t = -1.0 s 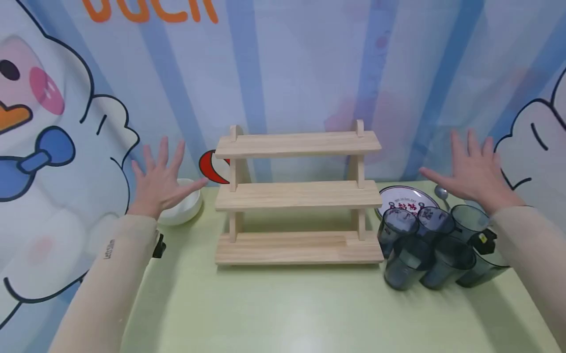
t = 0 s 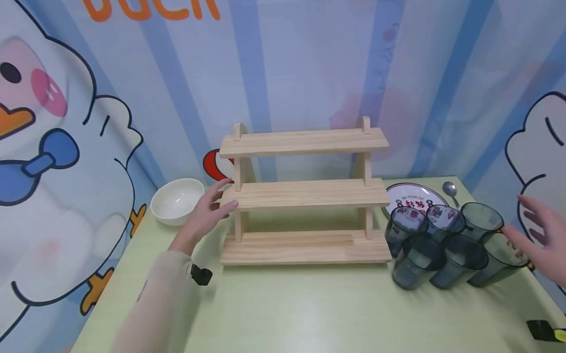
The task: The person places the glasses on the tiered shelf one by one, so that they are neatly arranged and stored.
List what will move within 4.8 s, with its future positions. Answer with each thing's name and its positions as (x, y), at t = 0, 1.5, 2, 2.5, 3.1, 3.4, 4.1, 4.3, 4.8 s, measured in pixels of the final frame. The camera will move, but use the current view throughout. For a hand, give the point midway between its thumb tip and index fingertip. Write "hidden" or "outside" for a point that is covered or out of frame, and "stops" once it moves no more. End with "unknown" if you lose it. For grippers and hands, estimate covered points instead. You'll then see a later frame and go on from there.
smoky blue glass: (500, 259) (506, 264) hidden hidden (382, 176) (351, 165) (305, 130) (301, 125) (290, 119)
right hand: (494, 206) (493, 245) unknown

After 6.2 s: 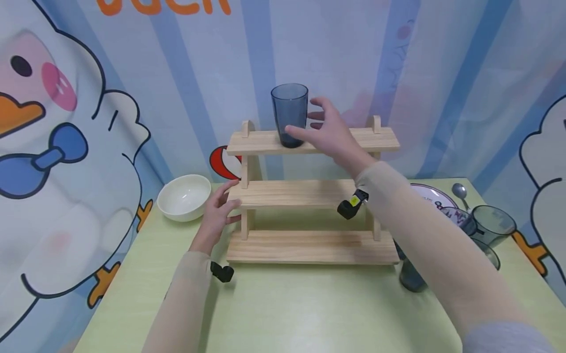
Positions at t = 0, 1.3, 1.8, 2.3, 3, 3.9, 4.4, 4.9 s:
smoky blue glass: (488, 256) (488, 256) (488, 256) (488, 256) (470, 266) (471, 267) (477, 268) (491, 265)

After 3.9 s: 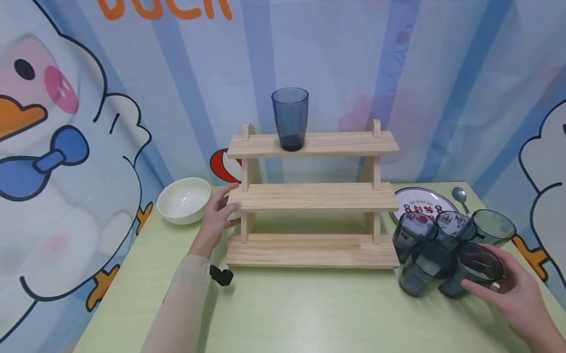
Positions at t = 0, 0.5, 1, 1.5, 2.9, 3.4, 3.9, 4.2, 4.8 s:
smoky blue glass: (471, 271) (477, 271) (491, 268) (498, 241) (417, 171) (393, 153) (364, 135) (355, 128) (343, 118)
right hand: (452, 252) (462, 251) (481, 247) (491, 219) (414, 155) (388, 140) (360, 123) (351, 116) (338, 105)

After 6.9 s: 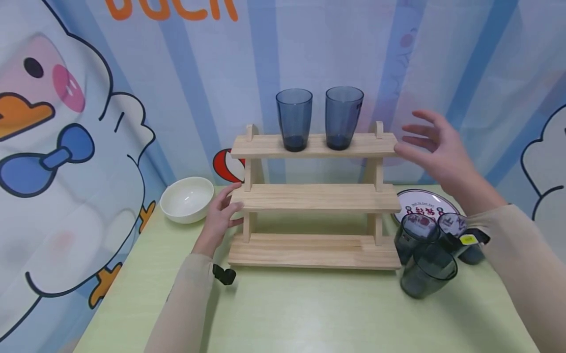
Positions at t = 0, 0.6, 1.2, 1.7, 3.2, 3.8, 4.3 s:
smoky gray glass: (427, 272) (427, 272) (427, 272) (427, 272) (429, 272) (435, 269) (426, 250)
right hand: (393, 131) (412, 177) (426, 224) (425, 245) (415, 255) (420, 252) (413, 234)

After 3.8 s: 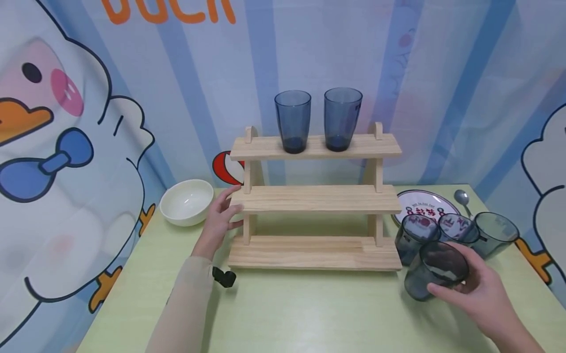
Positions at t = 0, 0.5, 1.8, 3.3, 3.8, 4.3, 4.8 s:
smoky gray glass: (435, 271) (425, 251) (336, 192) (296, 177) stops
right hand: (421, 253) (413, 235) (330, 179) (293, 163) (293, 164) (293, 165) (305, 174)

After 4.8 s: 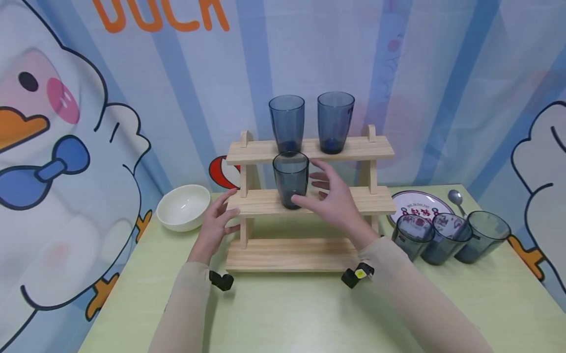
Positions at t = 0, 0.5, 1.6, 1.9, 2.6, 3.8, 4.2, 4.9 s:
smoky gray glass: (482, 237) (482, 237) (482, 237) (482, 237) (482, 237) (480, 235) (487, 238) (508, 228)
right hand: (300, 177) (330, 191) (421, 216) (454, 212) (476, 222) (468, 222) (478, 223) (505, 210)

